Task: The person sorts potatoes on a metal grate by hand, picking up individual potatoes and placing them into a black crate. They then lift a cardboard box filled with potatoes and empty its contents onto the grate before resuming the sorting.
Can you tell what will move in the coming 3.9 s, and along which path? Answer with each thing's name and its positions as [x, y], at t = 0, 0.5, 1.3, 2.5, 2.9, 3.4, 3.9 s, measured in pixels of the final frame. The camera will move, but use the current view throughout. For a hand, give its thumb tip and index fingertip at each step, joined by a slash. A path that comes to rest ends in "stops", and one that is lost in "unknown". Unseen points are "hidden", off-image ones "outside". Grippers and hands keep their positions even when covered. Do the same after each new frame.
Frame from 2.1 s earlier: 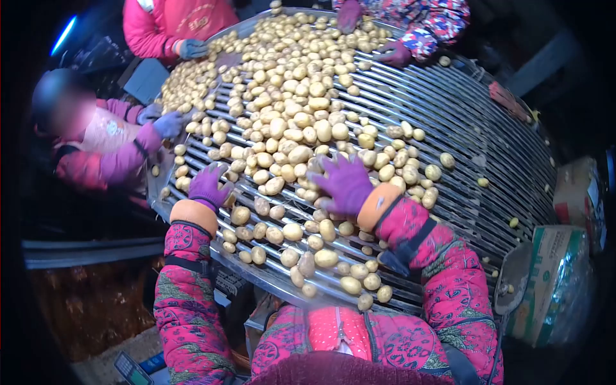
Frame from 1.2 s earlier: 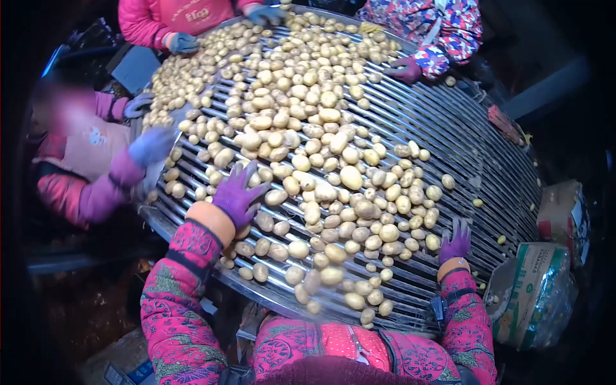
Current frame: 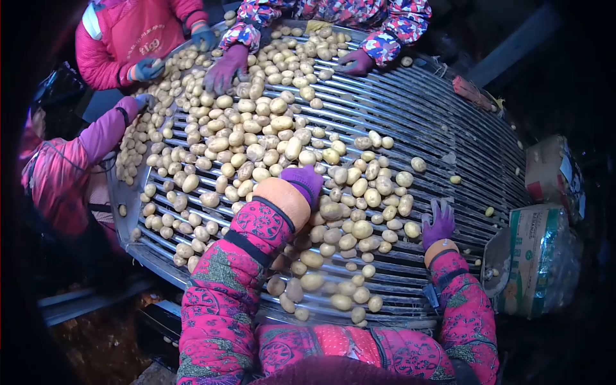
large yellow potato: [295, 192] [270, 208] outside [233, 374] hidden hidden hidden
yellow potato: hidden [258, 239] outside hidden hidden hidden hidden
large yellow potato: hidden hidden hidden [213, 251] [213, 251] [214, 247] [187, 291]
left hand: [312, 194]/[314, 184] [268, 221]/[275, 187] outside [218, 373]/[220, 366] [170, 360]/[169, 357] [220, 258]/[208, 237] [158, 282]/[177, 260]
right hand: [425, 217]/[434, 200] [426, 217]/[435, 201] [428, 197]/[431, 185] [424, 210]/[429, 203] [425, 214]/[433, 202] stops

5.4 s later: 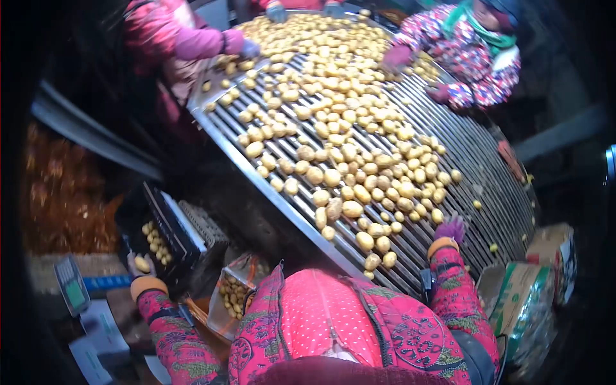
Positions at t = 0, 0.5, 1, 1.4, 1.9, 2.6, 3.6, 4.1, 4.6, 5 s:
handful of yellow potatoes: hidden hidden hidden hidden hidden hidden [349, 111] [302, 129] [360, 143] [364, 153]
left hand: [136, 256]/[130, 251] [333, 178]/[339, 154] [337, 156]/[350, 145] [346, 89]/[350, 73] [315, 104]/[323, 85] [372, 164]/[386, 149] [351, 113]/[348, 107] [286, 97]/[311, 105] [359, 146]/[368, 137] [358, 161]/[366, 150]

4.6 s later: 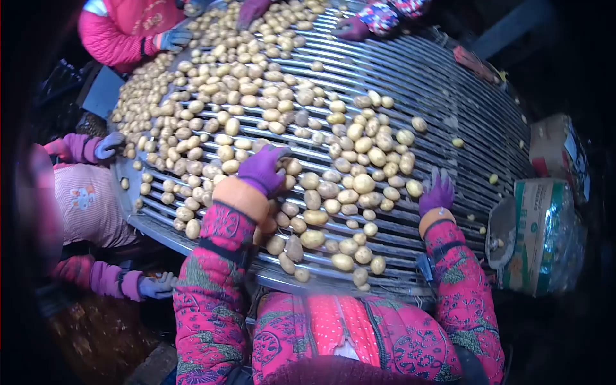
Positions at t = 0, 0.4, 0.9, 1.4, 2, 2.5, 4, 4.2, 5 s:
handful of yellow potatoes: [281, 165] [293, 168] [238, 270] [250, 285] [246, 281] [206, 341] hidden hidden hidden
oval yellow potato: hidden hidden hidden hidden hidden hidden [322, 243] [315, 257] [312, 260]
yellow potato: hidden hidden hidden hidden hidden hidden [359, 186] [358, 195] [319, 235]
left hand: [281, 168]/[285, 151] [291, 183]/[294, 161] [228, 263]/[235, 238] [240, 278]/[252, 255] [218, 272]/[248, 255] [190, 343]/[194, 333] [321, 252]/[325, 235] [318, 245]/[317, 230] [301, 230]/[326, 218]
right hand: [425, 183]/[435, 168] [425, 183]/[435, 168] [417, 173]/[424, 157] [296, 194]/[300, 182] [299, 245]/[291, 220] [357, 216]/[351, 188] [357, 195]/[359, 176] [355, 205]/[358, 181] [378, 165]/[377, 146]

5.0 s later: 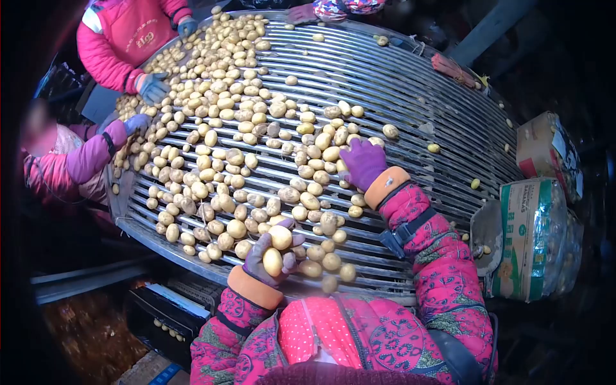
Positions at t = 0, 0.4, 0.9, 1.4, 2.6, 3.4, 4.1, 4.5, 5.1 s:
oval yellow potato: [272, 262] [258, 265] [253, 264] [222, 301] hidden hidden hidden hidden hidden
yellow potato: [280, 237] [257, 238] [242, 242] [208, 280] hidden hidden hidden hidden hidden
yellow potato: hidden hidden [287, 237] [231, 288] hidden hidden hidden hidden hidden
brownish potato: hidden hidden hidden hidden hidden [252, 274] [249, 293] [254, 290] [249, 287]
oval yellow potato: [310, 269] [310, 269] [310, 269] [310, 269] [310, 269] [310, 269] [304, 266] [290, 263] [281, 253]
left hand: [261, 231]/[288, 221] [237, 236]/[266, 224] [226, 238]/[254, 226] [195, 279]/[210, 260] [257, 283]/[254, 266] [228, 267]/[226, 253] [243, 280]/[250, 279] [246, 278]/[249, 261] [241, 270]/[247, 253]
right hand: [346, 172]/[344, 153] [344, 174]/[348, 159] [292, 247]/[281, 221] [327, 218]/[327, 193] [382, 224]/[384, 206] [383, 210]/[385, 187] [311, 279]/[304, 261] [295, 266]/[287, 255] [282, 267]/[275, 245]

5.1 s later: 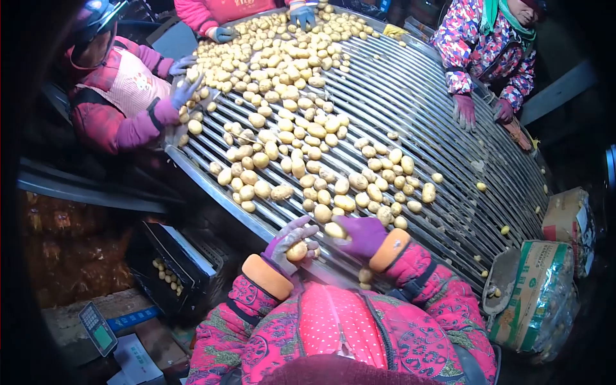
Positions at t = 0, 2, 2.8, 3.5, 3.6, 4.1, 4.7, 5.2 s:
large yellow potato: hidden hidden [261, 159] [232, 191] [232, 197] [213, 227] [195, 284] [223, 324]
left hand: [300, 230]/[307, 218] [152, 283]/[156, 280] [263, 168]/[261, 154] [249, 195]/[232, 175] [250, 203]/[233, 186] [219, 232]/[213, 210] [201, 286]/[187, 270] [231, 326]/[220, 315]
right hand: [336, 241]/[336, 220] [334, 238]/[328, 212] [338, 131]/[333, 115] [343, 191]/[341, 161] [365, 221]/[374, 185] [293, 180]/[297, 145] [367, 173]/[386, 153] [362, 200]/[368, 176]

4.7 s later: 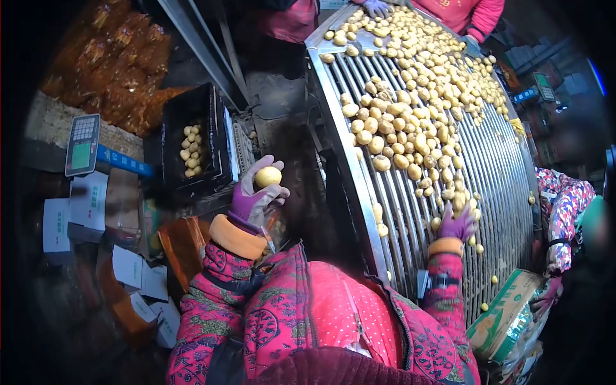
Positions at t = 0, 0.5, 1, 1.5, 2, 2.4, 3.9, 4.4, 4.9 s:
large yellow potato: [268, 177] [226, 233] hidden hidden hidden hidden hidden hidden hidden
left hand: [277, 185]/[268, 159] [233, 241]/[230, 223] [381, 205]/[397, 186] [394, 149]/[409, 149] [445, 168]/[452, 161] [437, 200]/[444, 200] [400, 231]/[406, 231] [358, 140]/[358, 133] [421, 93]/[423, 91]
right hand: [448, 206]/[469, 203] [439, 221]/[456, 208] [442, 236]/[462, 227] [452, 251]/[467, 244] stops

